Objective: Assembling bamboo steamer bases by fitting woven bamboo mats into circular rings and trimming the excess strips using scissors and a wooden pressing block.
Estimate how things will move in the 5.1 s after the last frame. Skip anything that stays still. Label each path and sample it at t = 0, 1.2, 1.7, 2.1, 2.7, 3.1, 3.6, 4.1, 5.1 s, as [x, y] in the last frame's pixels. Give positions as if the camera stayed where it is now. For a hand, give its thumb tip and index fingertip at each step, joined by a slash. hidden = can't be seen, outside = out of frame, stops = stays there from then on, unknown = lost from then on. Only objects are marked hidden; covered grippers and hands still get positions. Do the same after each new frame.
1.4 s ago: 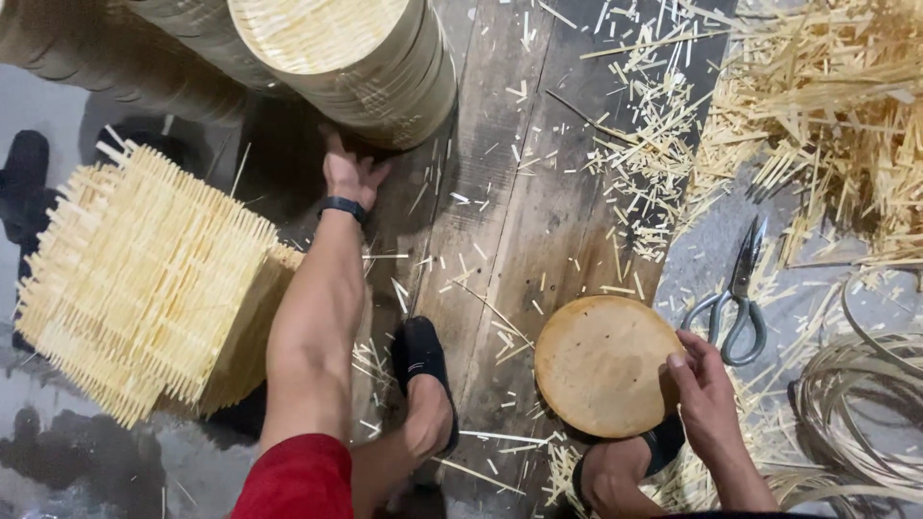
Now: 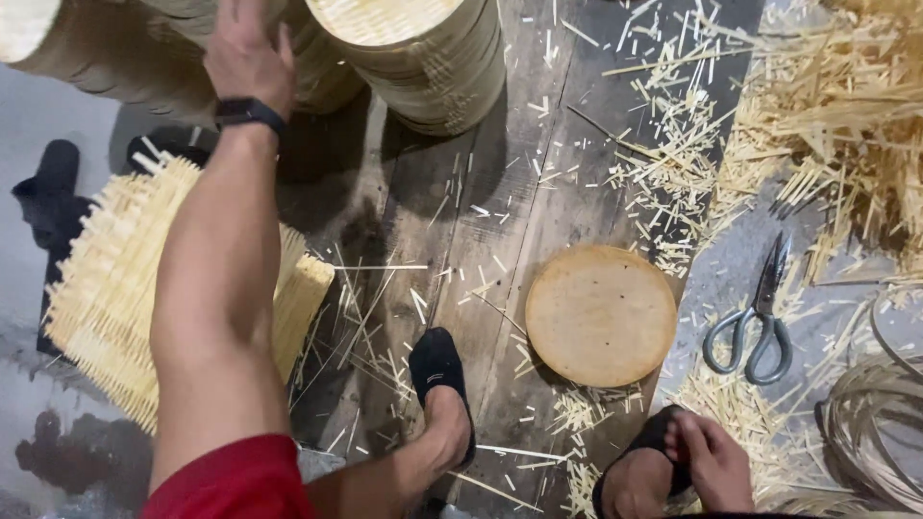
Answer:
square woven bamboo mat: [127, 281] [146, 255] [287, 250] [629, 317] [621, 303] [626, 294] [626, 297] [621, 304] [645, 310]
thin bamboo ring: hidden hidden outside outside outside outside outside outside [723, 399]
left hand: [274, 24]/outside [257, 285]/[227, 238] [387, 319]/[390, 283] [604, 398]/[625, 365] [542, 281]/[526, 252] [572, 332]/[615, 312] [581, 351]/[617, 320] [599, 355]/[620, 306] [608, 246]/[615, 272]
right hand: [689, 421]/[677, 419] [620, 342]/[611, 339] [699, 356]/[683, 346] [678, 334]/[679, 328] [669, 329]/[676, 321] [674, 328]/[682, 325] [740, 331]/[767, 324] [899, 399]/outside [870, 287]/[835, 329]

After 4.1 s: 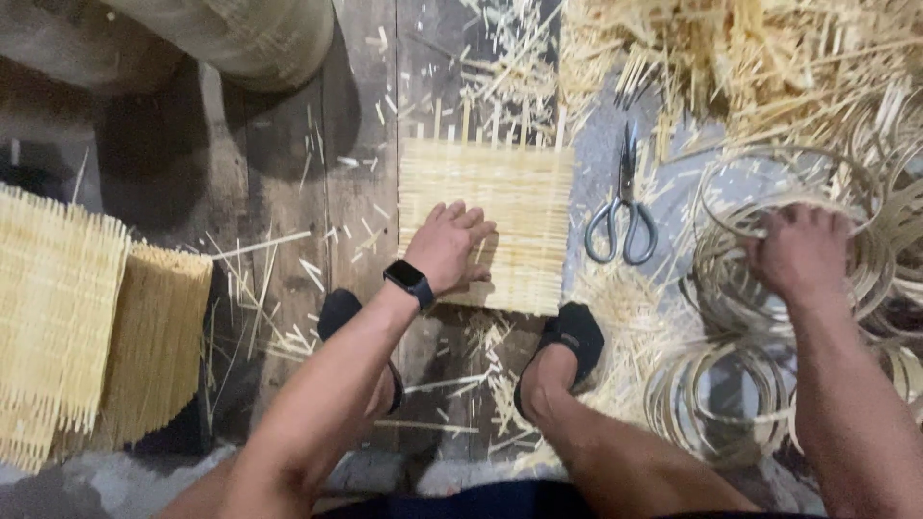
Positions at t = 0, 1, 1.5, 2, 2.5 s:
thin bamboo ring: [790, 196] [502, 281] [475, 228] [486, 220] [486, 223]
left hand: [484, 277]/[491, 224] [425, 161]/[444, 187] [404, 162]/[409, 172] [425, 203]/[417, 188] [429, 208]/[421, 199]
right hand: [744, 238]/[766, 215] [658, 134]/[646, 186] [583, 195]/[587, 180] [569, 204]/[576, 195] [569, 202]/[575, 195]

